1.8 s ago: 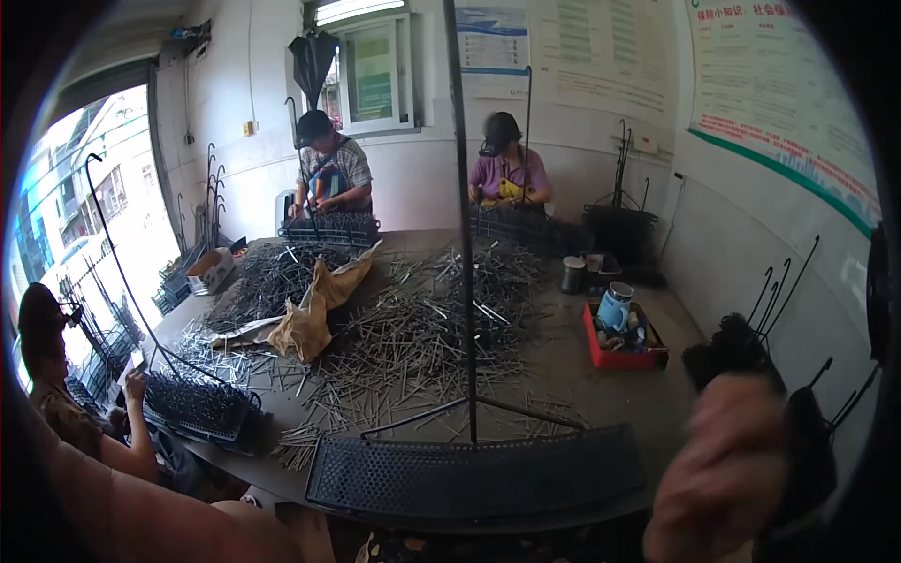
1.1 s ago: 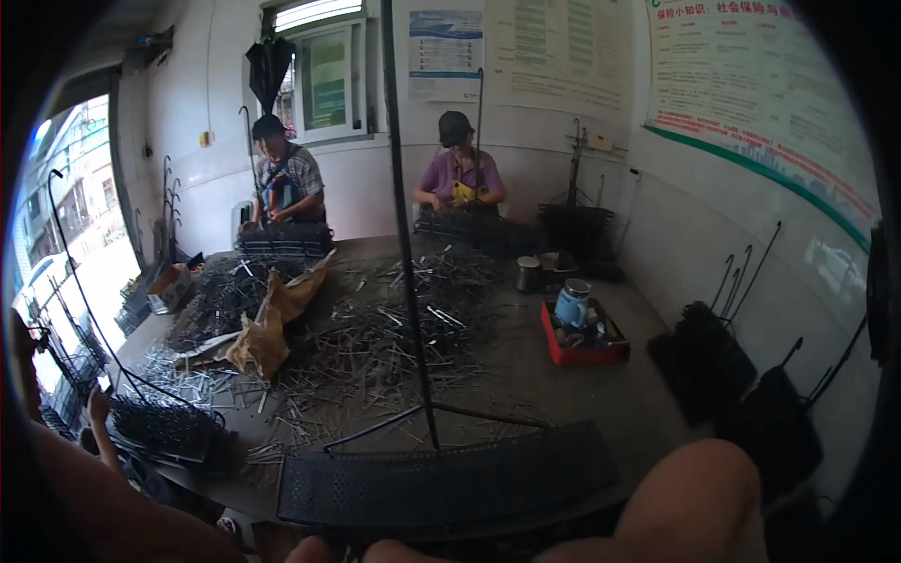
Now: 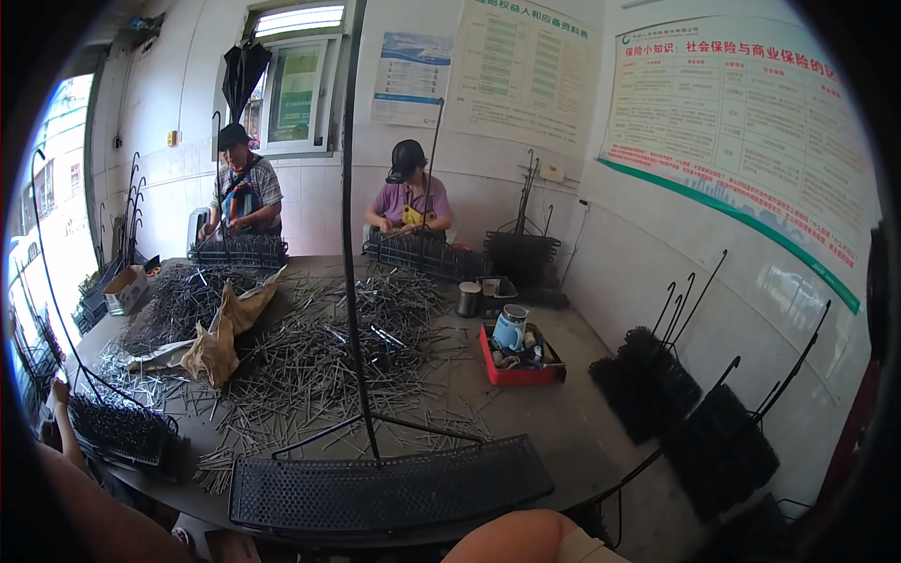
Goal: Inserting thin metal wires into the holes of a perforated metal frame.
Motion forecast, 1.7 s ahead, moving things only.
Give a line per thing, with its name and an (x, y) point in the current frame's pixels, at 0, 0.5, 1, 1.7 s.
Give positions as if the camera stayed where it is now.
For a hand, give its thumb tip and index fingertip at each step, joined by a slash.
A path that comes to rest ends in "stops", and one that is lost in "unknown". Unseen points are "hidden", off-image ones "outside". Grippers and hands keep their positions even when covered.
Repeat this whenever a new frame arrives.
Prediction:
left hand: (202, 557)/(100, 453) (174, 550)/(79, 447) (228, 552)/(128, 451) (190, 524)/(97, 421)

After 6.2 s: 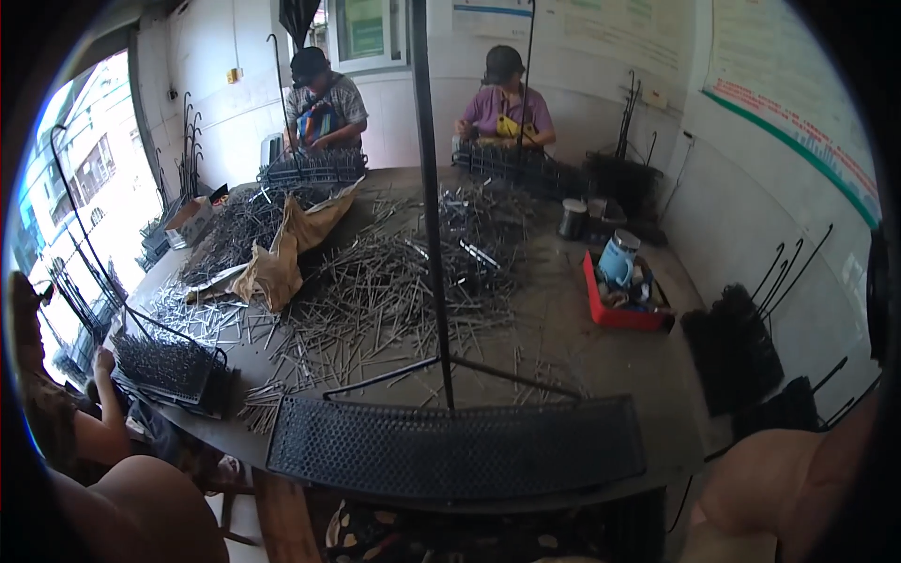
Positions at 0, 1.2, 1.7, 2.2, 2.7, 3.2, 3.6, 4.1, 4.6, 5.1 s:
black perforated metal frame with hooked rod: (453, 449) (453, 449) (453, 449) (446, 465) (437, 455) (447, 460) (445, 454) (441, 447) stops
bundle of thin metal wires: (262, 408) (262, 408) (262, 408) (262, 408) (255, 389) (262, 393) (262, 395) (240, 386) (218, 375) (214, 391)
right hand: (789, 389)/(818, 339) (713, 435)/(739, 388) (655, 395)/(665, 388) (656, 412)/(665, 397) (657, 412)/(663, 396) (656, 412)/(665, 402) (647, 408)/(661, 402) (654, 402)/(664, 397) (663, 401)/(680, 386) (658, 407)/(665, 398)

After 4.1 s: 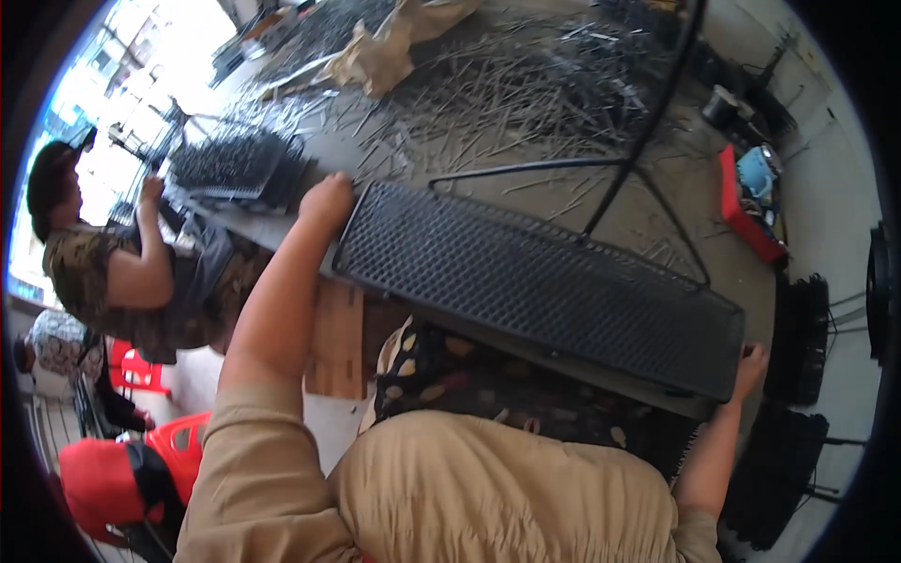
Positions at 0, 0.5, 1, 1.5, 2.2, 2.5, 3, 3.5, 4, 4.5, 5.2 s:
black perforated metal frame with hooked rod: (542, 289) (544, 287) (546, 284) (558, 287) (554, 295) (607, 310) (613, 311) (606, 316) (586, 295) (581, 307) (573, 323)
bundle of thin metal wires: (337, 177) (311, 165) (302, 182) (297, 184) (353, 205) (419, 218) (432, 218) (351, 240) (145, 292) (219, 270) hidden
left hand: (343, 188)/(341, 190) (332, 168)/(325, 177) (318, 174)/(317, 182) (322, 180)/(328, 192) (383, 211)/(375, 224) (438, 227)/(429, 234) (455, 225)/(447, 237) (386, 225)/(381, 239) (172, 283)/(139, 276) (236, 265)/(230, 261) (539, 398)/(548, 396)
right hand: (742, 345)/(751, 346) (751, 349)/(770, 345) (744, 352)/(753, 348) (766, 360)/(773, 358) (750, 343)/(742, 351) (769, 352)/(764, 364) (762, 350)/(759, 361) (777, 338)/(795, 334) (767, 320)/(805, 315) (762, 324)/(775, 308) (505, 386)/(482, 352)

